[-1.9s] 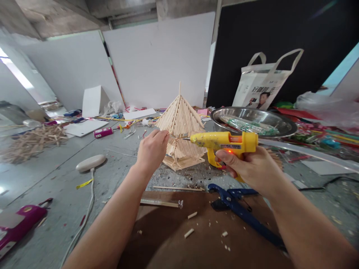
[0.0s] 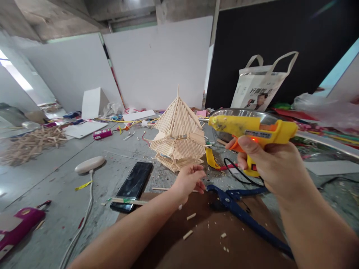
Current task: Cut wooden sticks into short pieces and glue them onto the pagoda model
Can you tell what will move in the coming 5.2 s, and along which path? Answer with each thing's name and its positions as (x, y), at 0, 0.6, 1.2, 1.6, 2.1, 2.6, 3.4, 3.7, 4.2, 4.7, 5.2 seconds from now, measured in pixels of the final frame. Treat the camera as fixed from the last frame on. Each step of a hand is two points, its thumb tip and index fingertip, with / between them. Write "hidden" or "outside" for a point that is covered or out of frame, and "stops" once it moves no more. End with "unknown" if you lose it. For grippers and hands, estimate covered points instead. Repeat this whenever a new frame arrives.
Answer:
yellow hot glue gun: (251, 132) (251, 131) (252, 131) (251, 131) (251, 131) (250, 131) (250, 132) (251, 132) (249, 132) (242, 135) (237, 139)
short wooden stick piece: (191, 217) (191, 217) (191, 217) (191, 217) (191, 217) (191, 217) (195, 221) (193, 205) (190, 181) (188, 158) (183, 142)
left hand: (205, 173)/(204, 169) (188, 160)/(185, 159) (161, 146)/(166, 146) (156, 144)/(164, 145) (146, 141)/(161, 146) (143, 130)/(143, 147) (189, 214)/(189, 209) (200, 225)/(194, 215) (198, 218)/(197, 215) (189, 159)/(191, 161) (183, 148)/(183, 149)
right hand: (239, 138)/(241, 155) (241, 138)/(238, 151) (242, 140)/(236, 147) (239, 139)/(236, 146) (240, 141)/(235, 148) (238, 139)/(234, 147) (239, 141)/(236, 153) (239, 141)/(236, 153) (239, 141)/(234, 148) (231, 143)/(230, 150) (227, 147)/(230, 156)

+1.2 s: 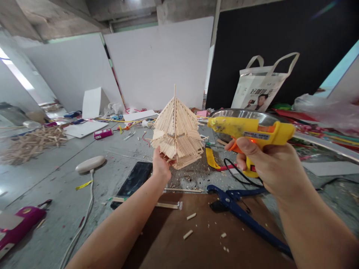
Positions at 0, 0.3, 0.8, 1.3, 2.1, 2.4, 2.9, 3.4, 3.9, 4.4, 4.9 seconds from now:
yellow hot glue gun: (250, 132) (249, 132) (249, 132) (248, 132) (248, 133) (249, 133) (247, 133) (240, 137) (235, 140) (230, 143) (230, 143)
short wooden stick piece: (191, 217) (191, 217) (191, 217) (191, 217) (193, 221) (192, 205) (189, 181) (187, 159) (182, 143) stops
left hand: (160, 147)/(166, 146) (156, 144)/(163, 145) (146, 141)/(161, 146) (143, 130)/(142, 147) (188, 214)/(188, 209) (199, 224)/(193, 215) (197, 217)/(196, 215) (188, 160)/(191, 161) (182, 148)/(182, 150) (182, 147)/(179, 148) (182, 147)/(180, 147)
right hand: (240, 141)/(235, 147) (238, 140)/(234, 147) (238, 142)/(233, 149) (236, 140)/(232, 148) (238, 142)/(234, 154) (237, 142)/(234, 154) (237, 142)/(233, 149) (229, 144)/(228, 150) (225, 148)/(228, 157) (222, 151)/(228, 160) (221, 152)/(229, 162)

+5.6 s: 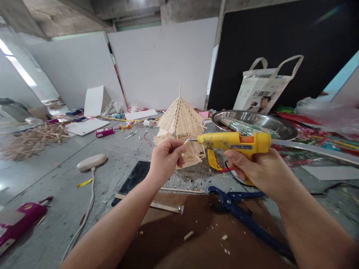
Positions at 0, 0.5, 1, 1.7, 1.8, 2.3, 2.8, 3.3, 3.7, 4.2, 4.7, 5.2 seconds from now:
short wooden stick piece: (186, 142) (186, 142) (187, 143) (170, 135) (171, 135) hidden hidden hidden hidden hidden hidden hidden
left hand: (186, 147)/(183, 148) (185, 147)/(183, 148) (185, 147)/(183, 150) (165, 136)/(169, 136) (165, 135)/(169, 136) (167, 134)/(170, 135) (168, 134)/(171, 136) (169, 134)/(171, 139) (169, 134)/(171, 138) (171, 136)/(173, 130) (170, 134)/(172, 133) (170, 134)/(172, 134)
right hand: (225, 152)/(237, 166) (227, 151)/(238, 165) (227, 151)/(236, 164) (227, 152)/(234, 162) (227, 152)/(235, 162) (224, 152)/(235, 163) (225, 152)/(233, 161) (226, 152)/(234, 160) (227, 152)/(232, 158) (227, 151)/(232, 159) (228, 152)/(234, 160) (227, 153)/(231, 158)

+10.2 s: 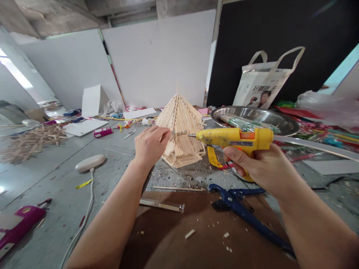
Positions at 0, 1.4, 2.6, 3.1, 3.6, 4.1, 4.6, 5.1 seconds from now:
yellow hot glue gun: (236, 140) (234, 140) (259, 130) (256, 131) (255, 132) (253, 132) stops
right hand: (226, 151)/(231, 157) (224, 150)/(231, 158) (245, 133)/(241, 141) (244, 134)/(238, 143) (241, 135)/(237, 144) stops

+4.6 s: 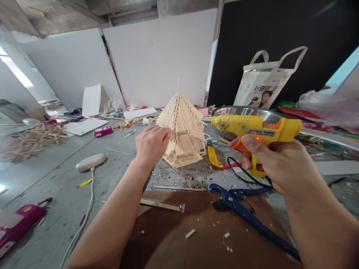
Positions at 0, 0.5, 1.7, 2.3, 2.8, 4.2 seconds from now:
left hand: (168, 132)/(171, 134) (168, 131)/(171, 134) (170, 131)/(172, 130) (169, 131)/(171, 132) (170, 131)/(171, 131) (175, 135)/(180, 128)

